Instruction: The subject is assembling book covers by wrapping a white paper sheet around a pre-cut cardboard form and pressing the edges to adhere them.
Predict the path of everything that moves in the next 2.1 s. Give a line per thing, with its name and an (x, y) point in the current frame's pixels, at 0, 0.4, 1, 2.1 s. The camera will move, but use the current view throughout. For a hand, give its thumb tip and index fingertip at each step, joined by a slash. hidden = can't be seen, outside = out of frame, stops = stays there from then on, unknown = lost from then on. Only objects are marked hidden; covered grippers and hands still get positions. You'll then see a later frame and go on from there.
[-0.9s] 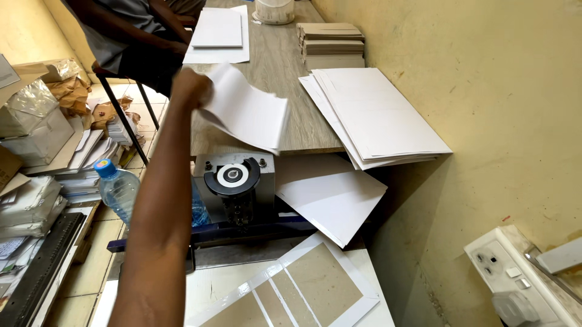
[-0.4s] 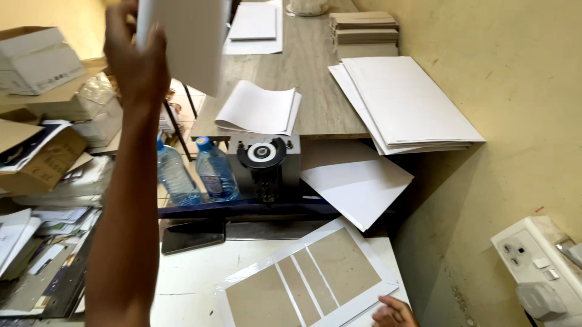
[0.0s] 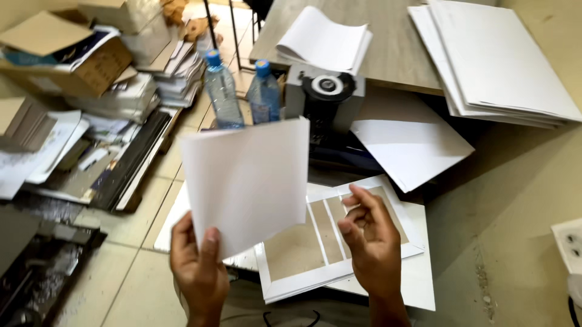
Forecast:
folded white paper sheet: (247, 184) (274, 233) (311, 238) (316, 266)
left hand: (210, 232)/(197, 214) (241, 284)/(228, 262) (282, 242)/(277, 211) (262, 244)/(258, 252)
right hand: (344, 222)/(351, 188) (324, 201)/(329, 185) (326, 243)/(323, 237) (385, 224)/(388, 236)

